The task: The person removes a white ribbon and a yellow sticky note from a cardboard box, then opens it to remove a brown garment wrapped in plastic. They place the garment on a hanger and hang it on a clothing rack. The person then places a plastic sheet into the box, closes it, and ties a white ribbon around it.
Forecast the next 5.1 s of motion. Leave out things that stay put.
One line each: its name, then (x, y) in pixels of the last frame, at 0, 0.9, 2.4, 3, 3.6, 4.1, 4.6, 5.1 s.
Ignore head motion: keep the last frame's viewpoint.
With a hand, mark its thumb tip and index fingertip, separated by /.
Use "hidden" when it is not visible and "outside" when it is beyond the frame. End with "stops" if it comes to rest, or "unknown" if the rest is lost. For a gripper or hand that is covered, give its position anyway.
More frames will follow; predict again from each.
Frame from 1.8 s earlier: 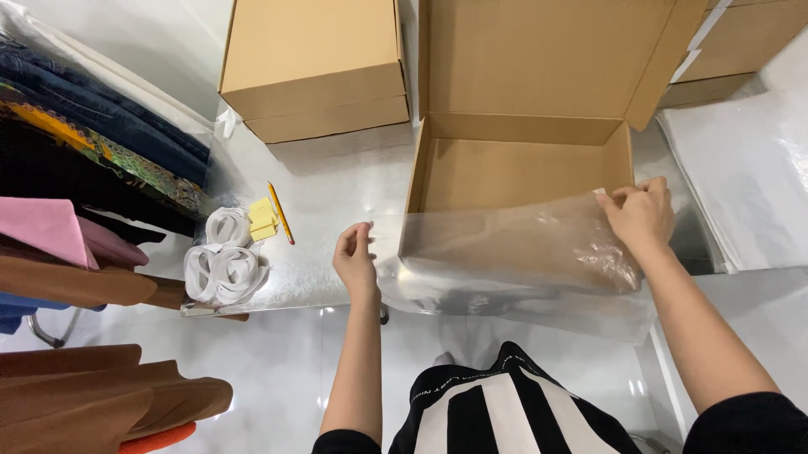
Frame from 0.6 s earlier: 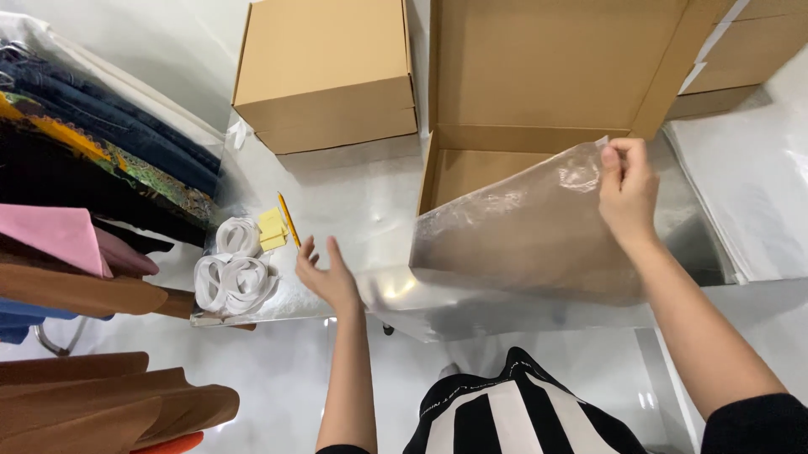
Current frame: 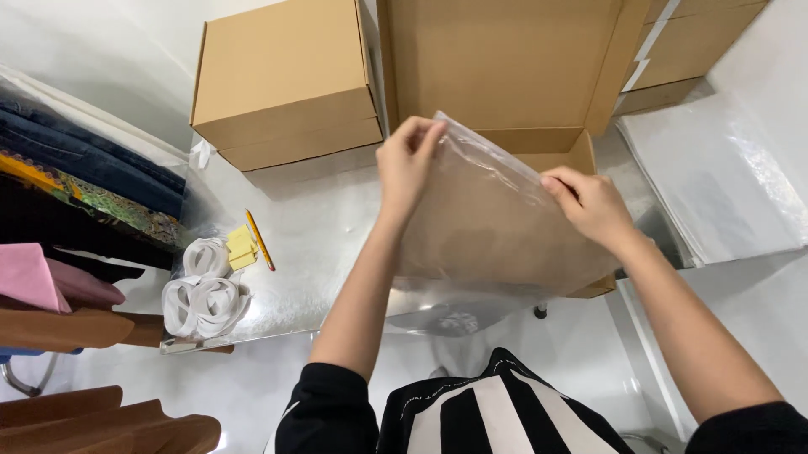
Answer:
clear plastic bag: (486, 227) (448, 248) (446, 238) (426, 231) (427, 244) (453, 232) (712, 214) (726, 176)
left hand: (447, 126)/(444, 127) (359, 270)/(361, 270) (292, 194)/(310, 201) (327, 199)/(329, 189) (342, 252)/(334, 253) (360, 272)/(370, 277) (602, 191)/(600, 190) (654, 166)/(641, 161)
right hand: (544, 178)/(541, 182) (548, 200)/(544, 201) (625, 185)/(624, 185) (508, 183)/(516, 154) (500, 207)/(511, 192) (540, 235)/(533, 242) (772, 291)/(769, 287) (752, 236)/(738, 243)

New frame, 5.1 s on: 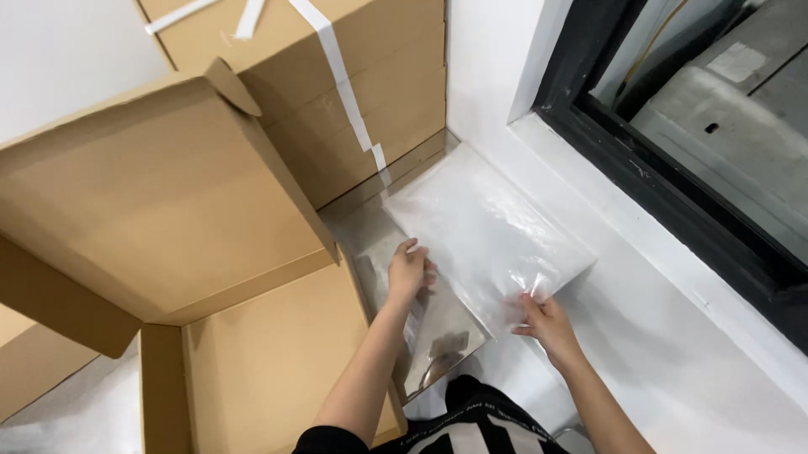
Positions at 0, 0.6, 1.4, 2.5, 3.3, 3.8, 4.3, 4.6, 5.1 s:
left hand: (424, 250)/(417, 242) (428, 245)/(429, 242) (462, 212)/(455, 191) (450, 208)/(443, 184) (461, 210)/(442, 184) (479, 247)/(457, 228) (489, 265)/(464, 235) (507, 305)/(487, 248) (459, 332)/(454, 300)
right hand: (524, 293)/(522, 296) (505, 222)/(501, 206) (483, 224)/(480, 196) (449, 204)/(448, 175) (487, 294)/(501, 238) (485, 297)/(502, 239) (491, 312)/(507, 245) (494, 323)/(506, 245) (489, 275)/(506, 244)

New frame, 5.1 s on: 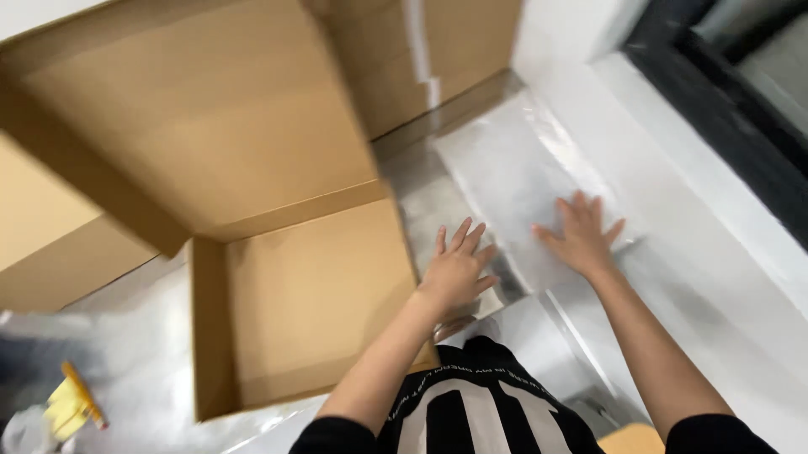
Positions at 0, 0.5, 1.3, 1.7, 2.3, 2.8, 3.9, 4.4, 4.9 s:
plain cardboard mailer box: (297, 246) (320, 255) (348, 276) (346, 285) (343, 289) (350, 293) (345, 308) (350, 303) (336, 312)
left hand: (496, 282)/(493, 251) (216, 386)/(211, 371) (199, 405)/(208, 379) (157, 415)/(181, 383) (199, 399)/(186, 371) (194, 387)/(194, 368) (187, 392)/(205, 367) (210, 393)/(232, 381) outside/(132, 397)
right hand: (535, 230)/(557, 200) (350, 162)/(350, 127) (436, 330)/(443, 325) (463, 363)/(464, 341) (425, 321)/(445, 308) (441, 311)/(452, 331) outside/(447, 363) (428, 382)/(445, 353) (502, 371)/(479, 282)

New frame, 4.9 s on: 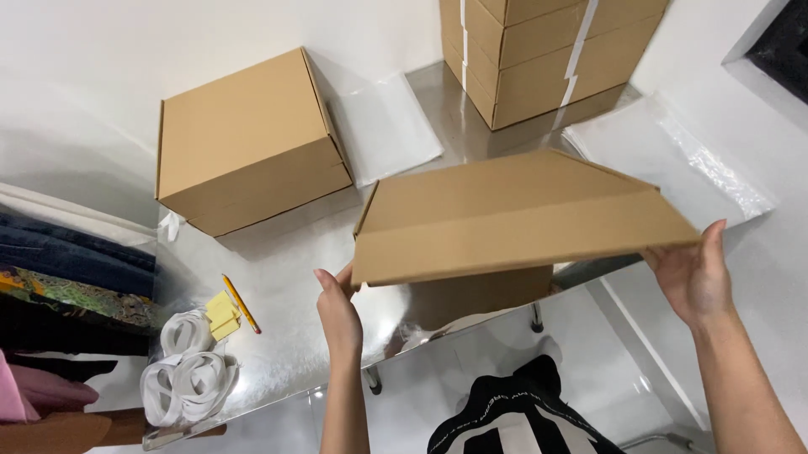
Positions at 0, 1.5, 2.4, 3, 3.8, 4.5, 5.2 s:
plain cardboard mailer box: (505, 233) (471, 174) (479, 234) (300, 151) (224, 95) (222, 108) (222, 108)
left hand: (316, 272)/(364, 257) (312, 202)/(328, 176) (357, 277)/(345, 257) (216, 248)/(193, 261) (253, 150)/(209, 132) (380, 169)/(381, 163) (538, 32)/(525, 42)
right hand: (724, 220)/(664, 190) (627, 121)/(628, 111) (621, 256)/(594, 243) (400, 154)/(387, 139) (293, 111)/(300, 67) (418, 144)/(424, 117) (691, 1)/(658, 13)

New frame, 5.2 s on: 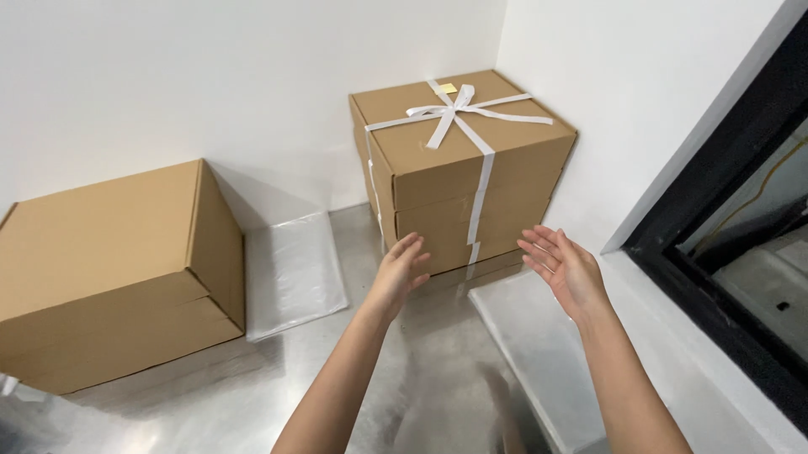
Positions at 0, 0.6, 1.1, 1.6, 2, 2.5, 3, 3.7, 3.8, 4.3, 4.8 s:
cardboard box with white ribbon bow: (461, 132) (463, 128) (467, 125) (391, 198) (342, 399) outside outside outside outside stops
yellow sticky note: (446, 88) (446, 88) (446, 88) (446, 88) (446, 88) (446, 88) (446, 88) (322, 379) (322, 381) (333, 378) outside
left hand: (420, 240)/(417, 236) (390, 206)/(393, 203) (368, 209)/(379, 209) (234, 295)/(242, 275) outside outside outside outside outside outside/(203, 443) outside
right hand: (559, 229)/(535, 228) (523, 143)/(506, 172) (516, 126)/(500, 155) (479, 218)/(468, 227) (431, 440)/(424, 427) outside outside (303, 389)/(304, 376) (301, 390)/(302, 376) (274, 411)/(281, 377) outside

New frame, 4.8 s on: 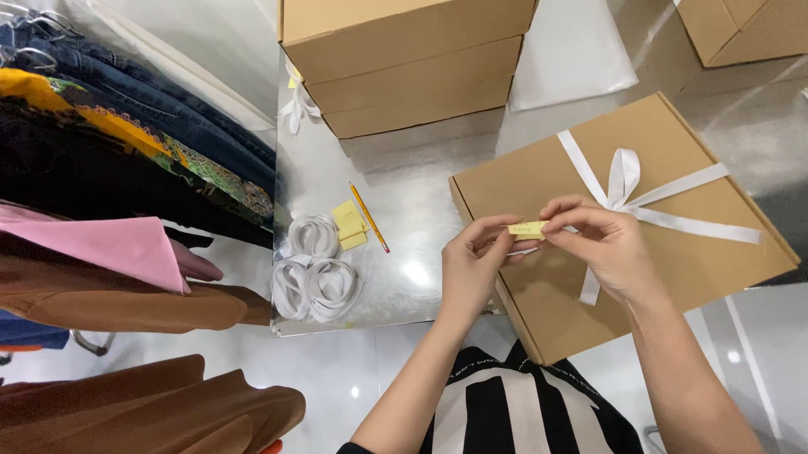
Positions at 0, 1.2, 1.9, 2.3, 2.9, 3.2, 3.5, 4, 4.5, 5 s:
yellow sticky note: (528, 231) (431, 264) (430, 267) (438, 267) (438, 256) (429, 263) (423, 270) (434, 278) (432, 278) (420, 285)
left hand: (513, 232)/(520, 219) (445, 278)/(433, 257) (440, 269)/(437, 252) (448, 270)/(446, 252) (446, 258)/(443, 243) (444, 263)/(441, 245) (446, 276)/(440, 248) (453, 286)/(449, 255) (451, 287)/(442, 256) (444, 291)/(433, 253)
right hand: (544, 236)/(544, 227) (479, 251)/(470, 238) (460, 249)/(467, 226) (465, 240)/(465, 228) (473, 244)/(465, 238) (466, 232)/(455, 232) (455, 241)/(452, 238) (461, 249)/(457, 242) (466, 251)/(463, 243) (457, 252)/(459, 245)

